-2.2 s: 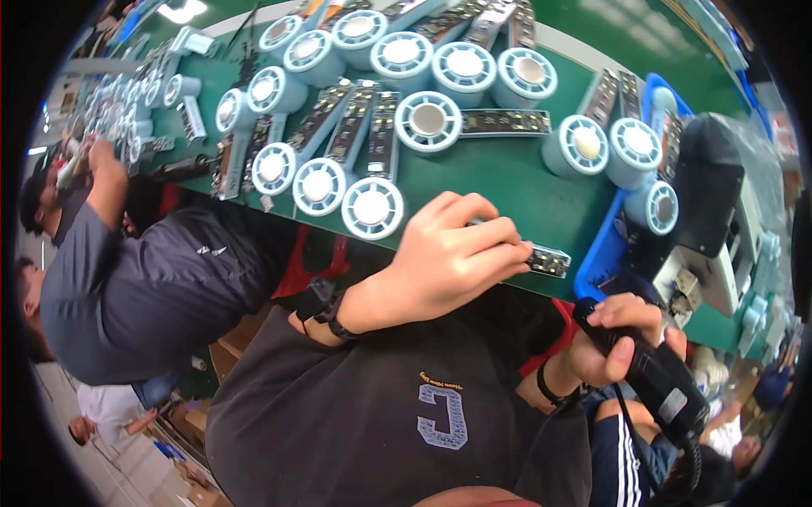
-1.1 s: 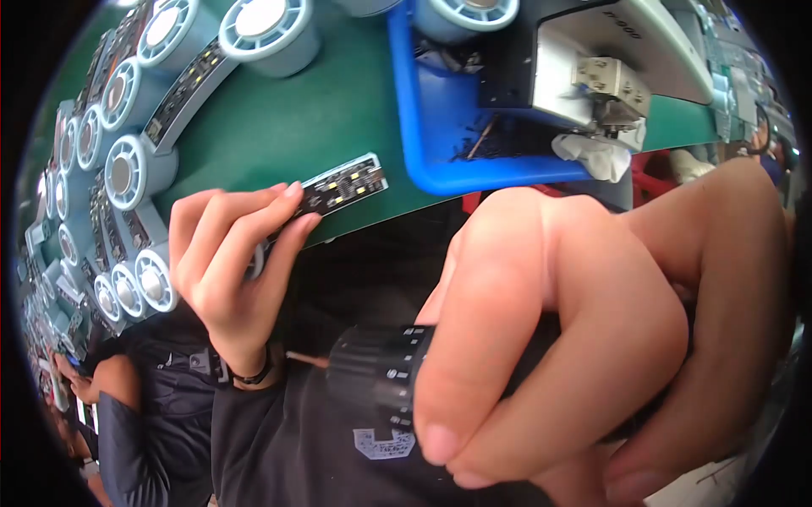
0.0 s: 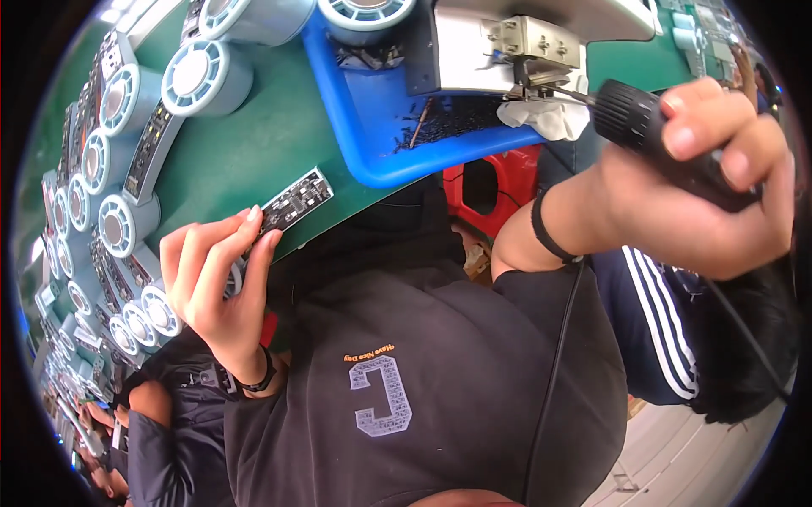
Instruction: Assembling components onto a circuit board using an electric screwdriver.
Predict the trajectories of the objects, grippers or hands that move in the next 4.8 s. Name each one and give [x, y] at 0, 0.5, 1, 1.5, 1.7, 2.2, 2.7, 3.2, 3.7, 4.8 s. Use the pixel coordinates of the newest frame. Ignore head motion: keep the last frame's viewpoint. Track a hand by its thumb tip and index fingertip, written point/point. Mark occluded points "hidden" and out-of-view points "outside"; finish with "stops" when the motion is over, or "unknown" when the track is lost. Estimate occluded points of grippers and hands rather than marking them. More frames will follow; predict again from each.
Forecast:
black electric screwdriver: [704, 158] [669, 134] [564, 331] [430, 250] [383, 253] [287, 266] [717, 193] [654, 115] [451, 319] [325, 316]
light blue handheld fan with circuit board: [256, 228] [252, 231] [255, 239] [258, 239] [255, 238] stops
left hand: [269, 231]/[255, 216] [262, 234]/[248, 217] [267, 237]/[251, 222] [269, 233]/[250, 222] [265, 233]/[246, 223] [266, 234]/[246, 222] [262, 241]/[248, 227] [257, 247]/[241, 232] [262, 240]/[244, 226] [271, 238]/[250, 223]
right hand: [773, 239]/[744, 213] [742, 163]/[721, 136] [669, 401]/[655, 395] [530, 279]/[437, 258] [407, 259]/[370, 247] [296, 251]/[198, 261] [789, 234]/[754, 227] [759, 254]/[714, 251] [514, 410]/[471, 397] [345, 340]/[258, 346]

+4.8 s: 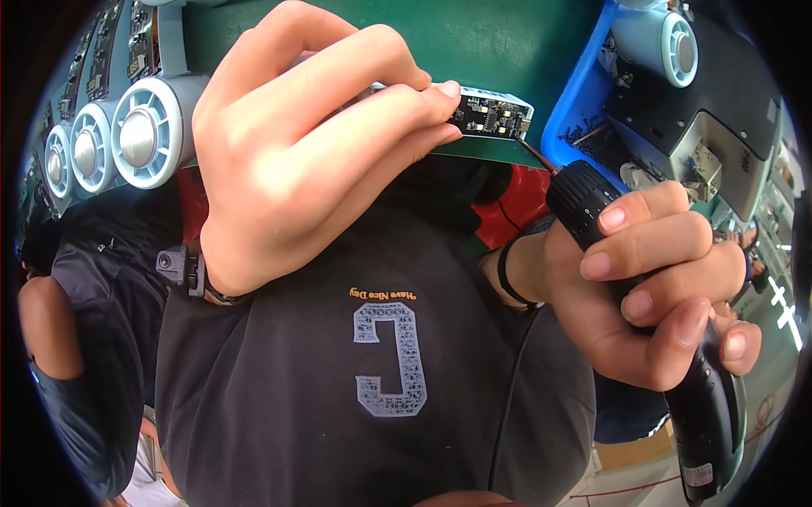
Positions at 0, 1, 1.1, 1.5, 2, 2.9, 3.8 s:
black electric screwdriver: [660, 311] [739, 279] [744, 273] [719, 342] [581, 401] [614, 390] [744, 305]
light blue handheld fan with circuit board: [406, 110] [452, 128] [432, 126] [437, 144] [434, 141] [423, 130] [415, 105]
left hand: [428, 121]/[454, 89] [424, 135]/[467, 109] [410, 133]/[447, 99] [450, 142]/[422, 55] [455, 153]/[446, 76] [454, 143]/[441, 84] [401, 106]/[374, 31]
right hand: [690, 341]/[742, 345] [769, 301]/[751, 289] [771, 293]/[759, 282] [746, 335]/[755, 334] unknown

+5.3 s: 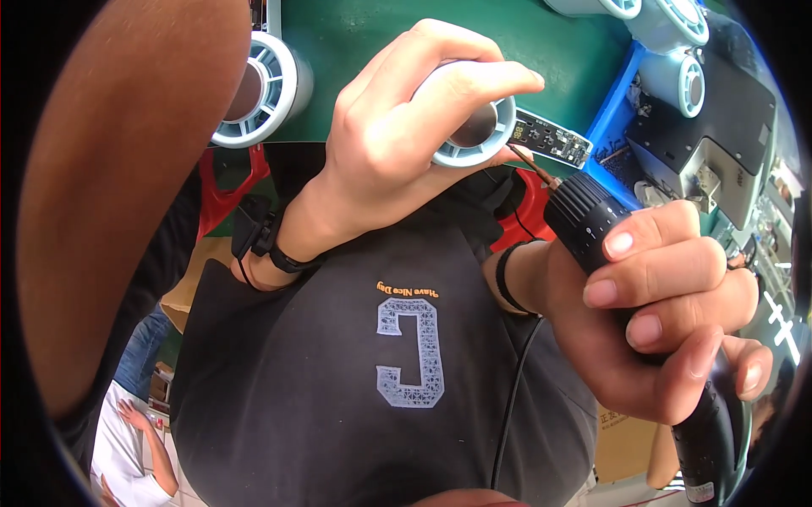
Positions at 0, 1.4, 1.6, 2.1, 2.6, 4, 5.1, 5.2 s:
black electric screwdriver: [660, 330] [670, 391] [656, 374] [667, 368] [707, 352] [684, 328] [689, 285] [690, 279]
light blue handheld fan with circuit board: [510, 127] [460, 41] outside outside stops
light blue handheld fan with circuit board: [674, 79] [674, 79] [674, 79] [676, 62] [583, 123] [456, 133] stops
left hand: [500, 141]/[525, 76] [469, 55]/[531, 32] [481, 12]/outside [672, 102]/[721, 113] [534, 185]/[604, 192] [489, 149]/[511, 133] [476, 150]/[512, 134] [477, 149]/[511, 133]
right hand: [700, 370]/[748, 395] [676, 404]/[713, 399] [657, 368]/[689, 364] [674, 366]/[696, 363] [721, 369]/[731, 363] [723, 376]/[750, 348] [709, 301]/[750, 297] [710, 285]/[752, 280]

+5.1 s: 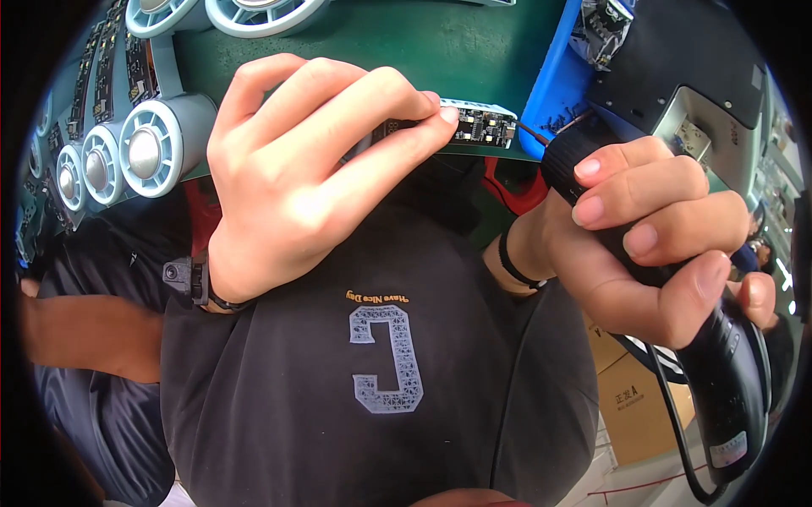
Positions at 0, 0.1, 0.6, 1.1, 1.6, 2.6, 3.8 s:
black electric screwdriver: [679, 279] [680, 271] [673, 337] [735, 255] [662, 336] [627, 295] [741, 265]
light blue handheld fan with circuit board: [387, 127] [387, 126] [373, 121] [367, 115] [375, 115] [389, 125] [384, 115]
left hand: [408, 138]/[438, 113] [408, 136]/[437, 113] [397, 138]/[429, 115] [386, 133]/[410, 109] [386, 133]/[421, 100] [401, 135]/[431, 108] [398, 132]/[437, 104]
right hand: [708, 302]/[765, 298] [708, 280]/[768, 273] [708, 368]/[719, 350] [763, 287]/[739, 274] [718, 384]/[745, 356] [669, 312]/[733, 296] [778, 284]/[758, 267]

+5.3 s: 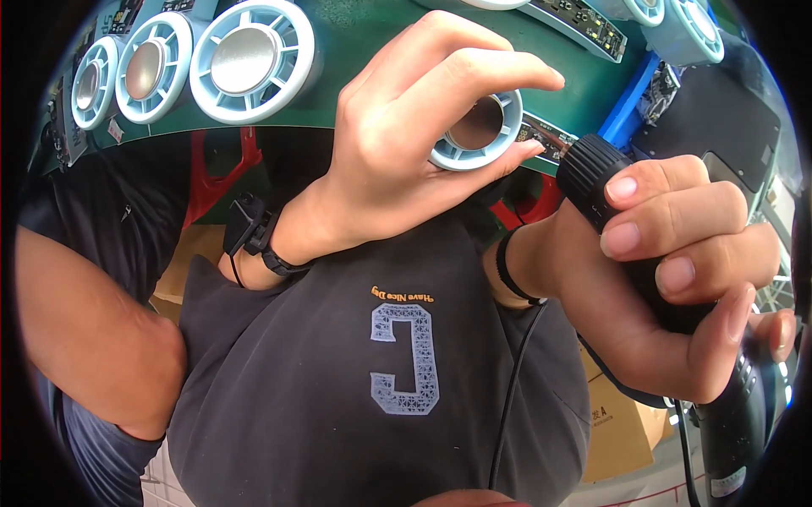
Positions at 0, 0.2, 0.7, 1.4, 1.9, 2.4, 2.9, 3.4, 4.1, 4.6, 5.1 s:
black electric screwdriver: [679, 298] [660, 264] [682, 311] [724, 283] [641, 324] [625, 274] [635, 321] [630, 397] [624, 323] [627, 313] [646, 369]
light blue handheld fan with circuit board: [539, 8] [539, 8] [539, 8] [539, 8] [539, 8] [539, 8] [539, 8] [508, 10] hidden hidden hidden
light blue handheld fan with circuit board: [515, 129] [493, 119] [465, 109] [461, 104] [483, 108] [486, 109] [502, 116] [461, 52] hidden hidden hidden
light blue handheld fan with circuit board: [679, 28] [679, 28] [679, 28] [679, 28] [679, 28] [679, 28] [679, 28] [679, 28] [679, 28] [727, 128] [611, 185]
left hand: [507, 134]/[541, 68] [487, 126]/[516, 66] [472, 118]/[492, 60] [458, 110]/[472, 65] [488, 116]/[513, 68] [485, 126]/[515, 77] [489, 122]/[519, 86] [472, 66]/[490, 50] unknown
right hand: [734, 367]/[776, 355] [705, 324]/[754, 341] [632, 241]/[734, 262] [750, 270]/[748, 264] [675, 373]/[714, 366] [667, 297]/[720, 289] [628, 253]/[715, 287] [650, 404]/[673, 406] [606, 286]/[644, 285] [607, 273]/[644, 273] [665, 360]/[684, 358]

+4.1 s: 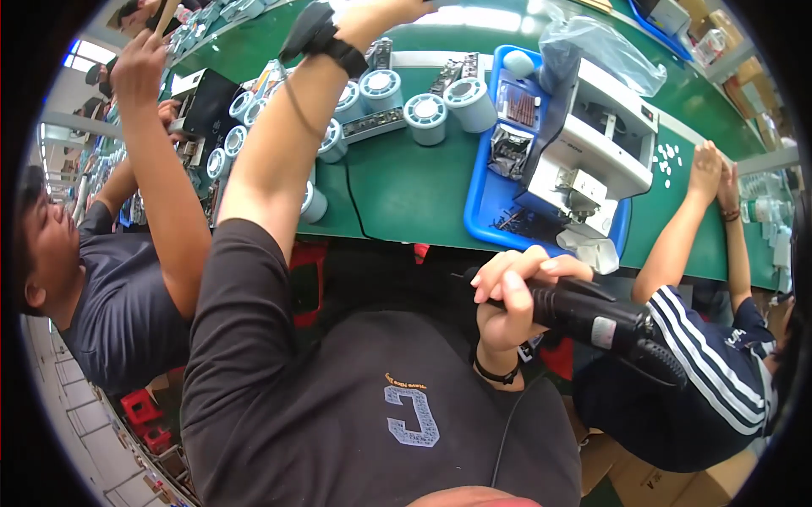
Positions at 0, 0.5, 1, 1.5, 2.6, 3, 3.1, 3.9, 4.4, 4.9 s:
black electric screwdriver: [571, 311] [570, 300] [648, 358] [678, 243] [452, 193] [469, 188] [473, 199] [470, 227] [445, 225] [450, 228]
light blue handheld fan with circuit board: [469, 94] [481, 100] [433, 187] [377, 215] [371, 210] stops
left hand: [432, 7]/outside [494, 97]/[472, 76] [421, 216]/[439, 194] [373, 229]/[390, 210] [394, 225]/[400, 203] [399, 227]/[404, 204] [398, 228]/[402, 205] [402, 229]/[407, 206] stops
right hand: [515, 275]/[554, 256] [514, 266]/[551, 247] [663, 326]/[697, 310] [672, 211]/[684, 191] [464, 179]/[451, 165] [480, 166]/[470, 176] [485, 170]/[478, 187] [496, 191]/[473, 182] [466, 207]/[428, 167] [476, 194]/[443, 181]

